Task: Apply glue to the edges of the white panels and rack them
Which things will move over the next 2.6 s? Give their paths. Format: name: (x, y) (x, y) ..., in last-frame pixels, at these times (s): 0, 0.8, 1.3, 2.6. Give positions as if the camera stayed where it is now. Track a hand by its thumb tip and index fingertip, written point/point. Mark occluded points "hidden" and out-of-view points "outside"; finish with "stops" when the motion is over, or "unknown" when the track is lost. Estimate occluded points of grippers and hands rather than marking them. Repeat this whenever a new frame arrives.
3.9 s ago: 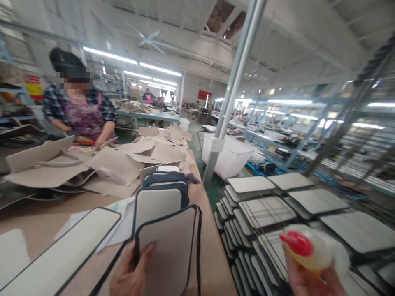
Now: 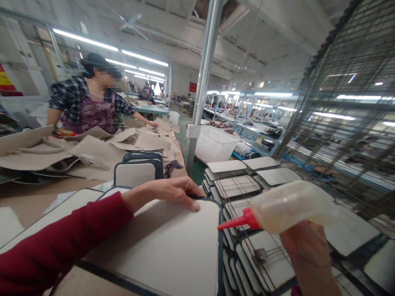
white panel with dark trim: (162, 245) (150, 240) (147, 235) (155, 231)
glue bottle with red nozzle: (287, 208) (288, 220) (289, 224) (282, 207)
left hand: (200, 213)/(205, 214) (193, 204)/(201, 206) (191, 198)/(199, 200) (185, 181)/(186, 180)
right hand: (296, 209)/(292, 192) (286, 221)/(290, 207) (301, 221)/(291, 199) (287, 210)/(288, 200)

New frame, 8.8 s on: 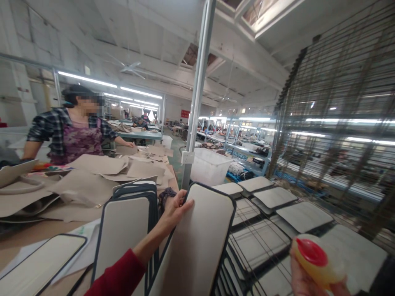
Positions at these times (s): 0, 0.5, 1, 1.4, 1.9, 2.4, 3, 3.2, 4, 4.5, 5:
white panel with dark trim: (197, 245) (201, 233) (206, 216) (221, 222) (220, 225) (195, 230) (176, 250) (176, 253) (171, 254) (167, 256) (164, 251)
glue bottle with red nozzle: hidden (300, 257) (237, 263) (240, 251) (241, 263) (268, 250) (304, 233) (306, 234) (315, 254) (319, 262) (321, 264)
left hand: (196, 200)/(191, 199) (175, 192)/(174, 190) (178, 213)/(179, 205) (182, 228)/(187, 221) (223, 209)/(223, 195) (207, 212)/(213, 204) (188, 224)/(202, 209) (188, 226)/(202, 216) (186, 198)/(193, 195) (182, 228)/(196, 221) (178, 224)/(192, 214)

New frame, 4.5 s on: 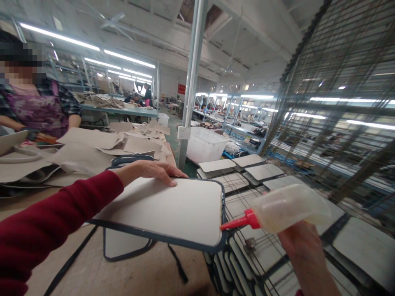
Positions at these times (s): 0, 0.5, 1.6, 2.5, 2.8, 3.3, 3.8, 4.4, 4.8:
white panel with dark trim: (164, 207) (161, 205) (161, 212) (162, 219) (164, 219) (167, 218) (173, 216) (180, 206) (183, 203)
glue bottle with red nozzle: (287, 209) (288, 211) (282, 206) (266, 199) (262, 200) (255, 202) (252, 206) (249, 211) (246, 213)
left hand: (176, 188)/(190, 184) (173, 185)/(186, 179) (175, 184)/(185, 178) (174, 187)/(182, 180) (173, 187)/(182, 180) (176, 185)/(183, 180) (179, 181)/(183, 177) (183, 176)/(186, 173) (185, 173)/(186, 171)
right hand: (292, 211)/(286, 191) (290, 213)/(287, 194) (284, 209)/(288, 200) (267, 199)/(277, 196) (262, 199)/(268, 199) (257, 203)/(261, 196) (252, 208)/(257, 199) (248, 213)/(249, 214) (245, 213)/(250, 211)

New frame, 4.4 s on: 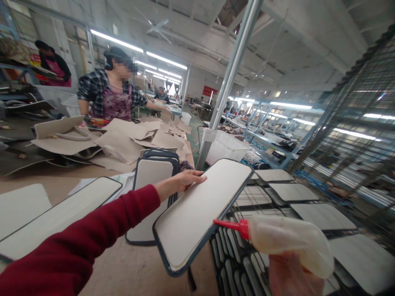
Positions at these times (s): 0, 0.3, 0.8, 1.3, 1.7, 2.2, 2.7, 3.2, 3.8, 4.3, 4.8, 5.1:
white panel with dark trim: (202, 210) (204, 208) (205, 199) (204, 193) (194, 204) (189, 210) (188, 207) (187, 209) (189, 221) (188, 219) (183, 215) (179, 213)
glue bottle with red nozzle: (286, 239) (282, 240) (274, 241) (281, 240) (338, 232) (331, 213) (277, 224) (292, 210) (254, 199) (240, 215) (239, 204) (230, 212)
left hand: (210, 180)/(211, 177) (211, 177)/(211, 175) (212, 172)/(209, 170) (210, 167)/(206, 164) (205, 179)/(199, 169) (192, 183)/(192, 173) (192, 181)/(191, 172) (187, 184)/(188, 175) (195, 195)/(198, 189) (191, 194)/(194, 185) (188, 193)/(193, 184) (183, 189)/(189, 180)
right hand: (286, 242)/(285, 243) (282, 241)/(286, 239) (270, 243)/(277, 247) (288, 245)/(282, 234) (356, 233)/(340, 222) (336, 216)/(347, 208) (286, 225)/(284, 219) (295, 214)/(297, 208) (258, 200)/(262, 196) (243, 217)/(250, 209) (240, 207)/(248, 201) (233, 213)/(237, 206)

